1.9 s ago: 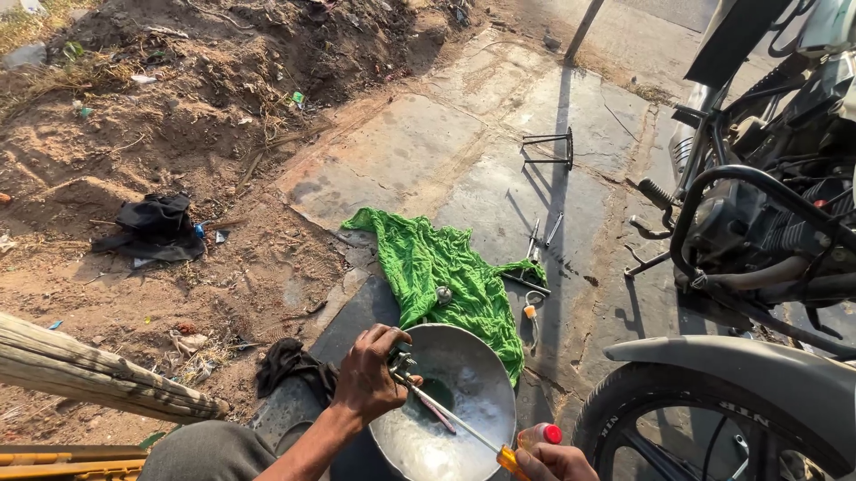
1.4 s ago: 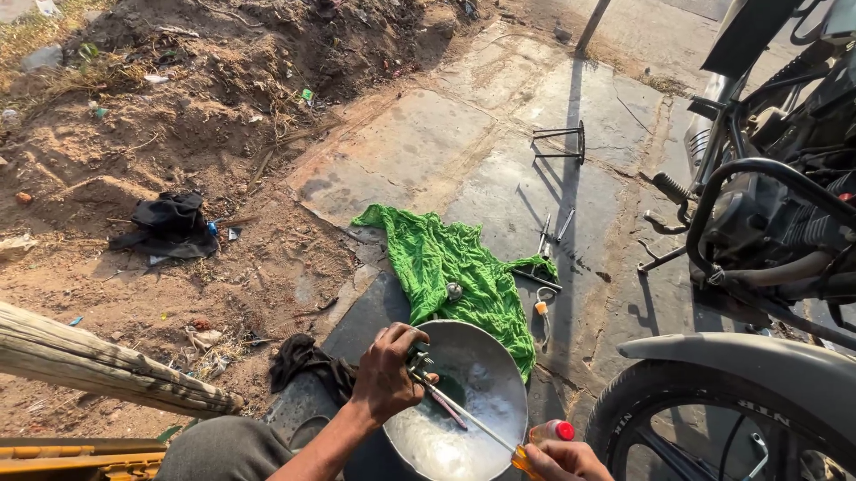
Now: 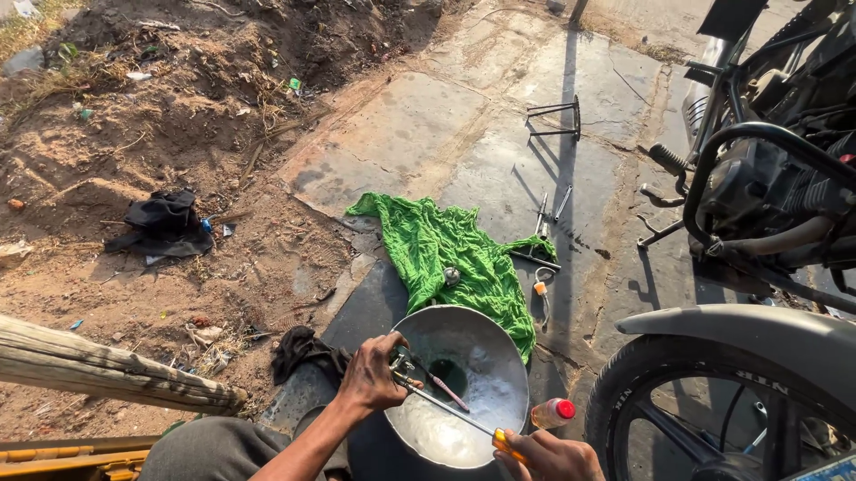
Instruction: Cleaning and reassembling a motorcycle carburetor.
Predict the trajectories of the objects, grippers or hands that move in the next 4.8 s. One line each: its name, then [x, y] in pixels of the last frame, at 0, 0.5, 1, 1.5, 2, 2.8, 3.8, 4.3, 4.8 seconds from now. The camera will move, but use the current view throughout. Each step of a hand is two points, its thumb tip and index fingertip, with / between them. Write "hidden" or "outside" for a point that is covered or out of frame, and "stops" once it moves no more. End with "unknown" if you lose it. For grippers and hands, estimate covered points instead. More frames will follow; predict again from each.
right hand: [504, 456]/[509, 431] [518, 450]/[522, 423] [515, 451]/[519, 422] [513, 451]/[517, 421] [513, 451]/[517, 423] [519, 443]/[518, 440] [511, 456]/[510, 430] [518, 457]/[513, 424] [521, 456]/[524, 438]

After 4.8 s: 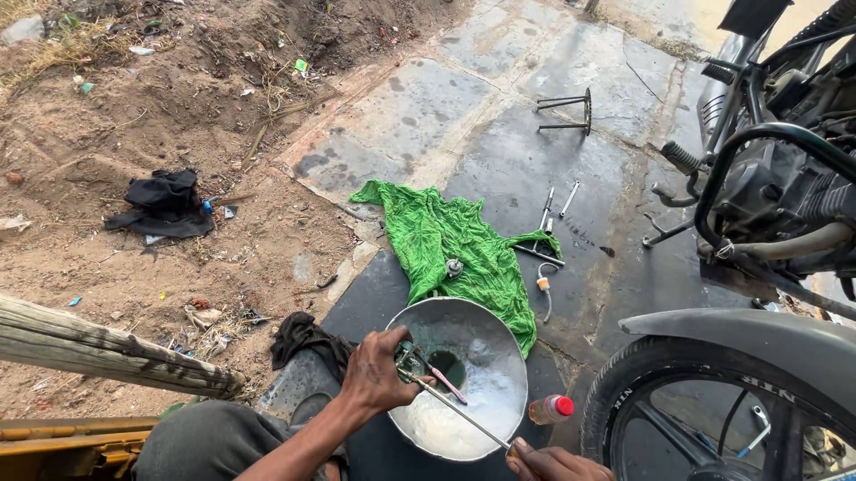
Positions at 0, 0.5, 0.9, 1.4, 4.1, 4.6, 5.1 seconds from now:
orange-handled screwdriver: [496, 440] [498, 433] [498, 434] [497, 434] hidden [489, 450] [513, 421]
left hand: [432, 384]/[406, 347] [432, 376]/[403, 329] [433, 383]/[399, 344] [432, 383]/[401, 340] [425, 385]/[401, 331] [423, 397]/[403, 342] [432, 376]/[398, 337]

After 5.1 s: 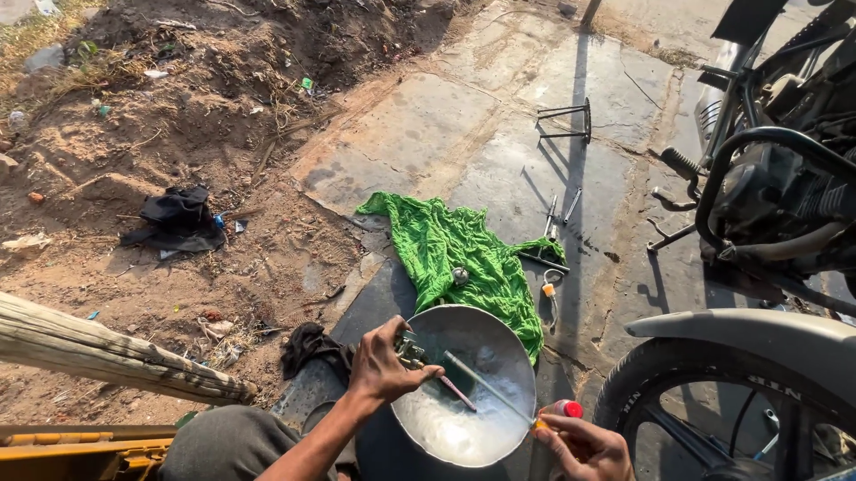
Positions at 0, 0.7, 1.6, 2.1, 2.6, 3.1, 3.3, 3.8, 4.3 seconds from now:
metal carburetor body: [409, 351] [433, 325] [425, 278] [428, 264] [402, 295] [404, 298] [407, 294] [419, 290] [452, 289]
orange-handled screwdriver: [520, 414] outside hidden hidden hidden hidden hidden hidden hidden
cream plastic carburetor float: hidden hidden hidden hidden [443, 271] [443, 271] [443, 271] [436, 291] [465, 207]
left hand: [441, 372]/[408, 335] [468, 335]/[431, 315] [462, 279]/[418, 264] [465, 263]/[426, 256] [443, 292]/[396, 283] [447, 295]/[397, 285] [448, 289]/[405, 281] [455, 287]/[424, 260] [493, 298]/[465, 265]
right hand: [548, 436]/[545, 420] [503, 432]/[503, 417] [389, 299]/[399, 279] [407, 289]/[412, 282] [424, 283]/[417, 280] [437, 281]/[439, 283] [443, 293]/[439, 289] [438, 313]/[438, 310] [489, 246]/[490, 241]

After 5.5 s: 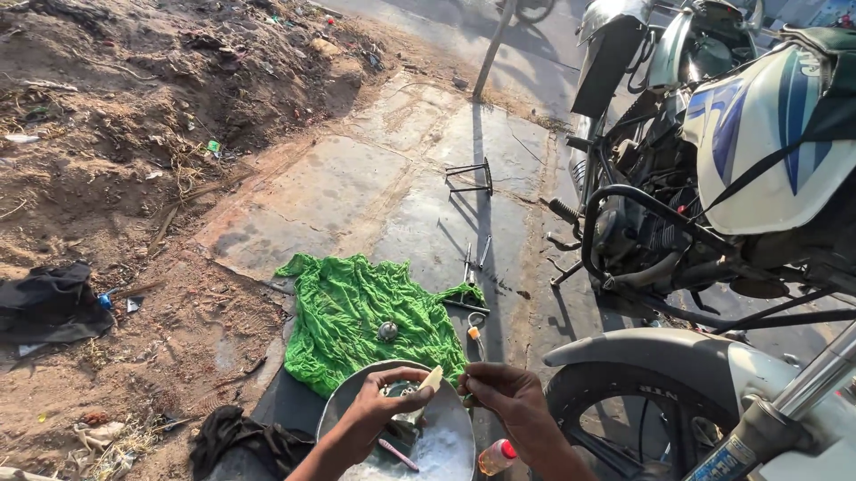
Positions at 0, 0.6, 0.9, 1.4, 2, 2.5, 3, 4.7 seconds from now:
metal carburetor body: [404, 401] [403, 419] [406, 421] [408, 426] [408, 425] [406, 407] [399, 390] [387, 390]
cream plastic carburetor float: [431, 381] [442, 391] [457, 376] [490, 376] [527, 375] [497, 371] [453, 408] [411, 377]
left hand: [428, 395]/[431, 383] [418, 390]/[435, 391] [418, 385]/[435, 395] [422, 385]/[431, 403] [423, 387]/[434, 404] [436, 412]/[433, 392] [432, 410]/[426, 367] [402, 408]/[398, 371]
right hand: [476, 381]/[467, 370] [462, 386]/[455, 370] [452, 393]/[453, 381] [441, 391]/[442, 380] [438, 392]/[436, 381] [452, 374]/[447, 370] [438, 386]/[427, 384] [453, 436]/[452, 418]

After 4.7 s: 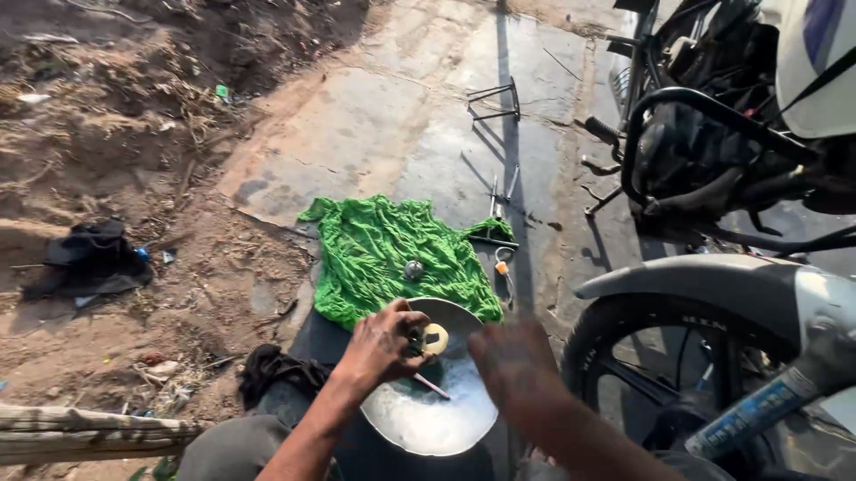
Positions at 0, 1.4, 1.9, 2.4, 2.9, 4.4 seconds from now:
metal carburetor body: [416, 341] [429, 340] [429, 339] [436, 339] stops
cream plastic carburetor float: [433, 339] [445, 341] [444, 340] [446, 341] [445, 344] [455, 340]
clear plastic bottle with red cap: hidden [567, 306] [512, 329] [503, 324] [501, 322] [538, 302]
left hand: [432, 358]/[426, 322] [434, 361]/[446, 327] [435, 361]/[443, 326] [438, 358]/[448, 326] stops
right hand: [484, 384]/[483, 367] [544, 316]/[559, 295] [487, 341]/[505, 323] [481, 334]/[498, 317] [480, 329]/[500, 311] [529, 299]/[531, 299]

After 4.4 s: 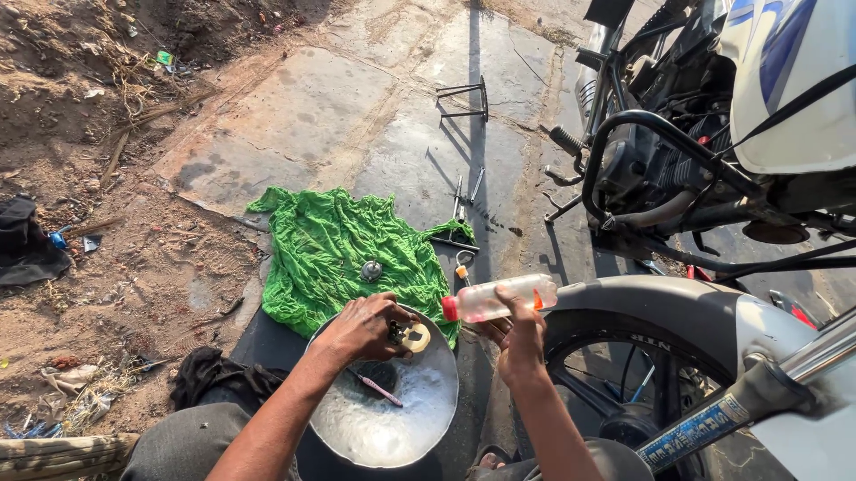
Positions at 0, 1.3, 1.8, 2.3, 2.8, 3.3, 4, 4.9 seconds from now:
metal carburetor body: [401, 334] [399, 345] [406, 357] [404, 349] [429, 341] [449, 343] [434, 341] [420, 344]
cream plastic carburetor float: [416, 337] [415, 348] [423, 364] [434, 357] [476, 325] [474, 328] [452, 334] [431, 343]
clear plastic bottle with red cap: [502, 299] [470, 383] [470, 383] [470, 383] [470, 383] [470, 383] [470, 383] hidden
left hand: [406, 359]/[414, 322] [406, 372]/[415, 333] [409, 385]/[420, 343] [423, 380]/[421, 340] [446, 373]/[432, 321] [471, 365]/[449, 317] [472, 365]/[450, 309] [455, 374]/[437, 314]
right hand: [493, 297]/[495, 296] [502, 311]/[508, 304] [421, 385]/[418, 352] [436, 374]/[438, 351] [476, 345]/[483, 324] [478, 337]/[488, 301] [446, 354]/[480, 303] [423, 360]/[457, 312]

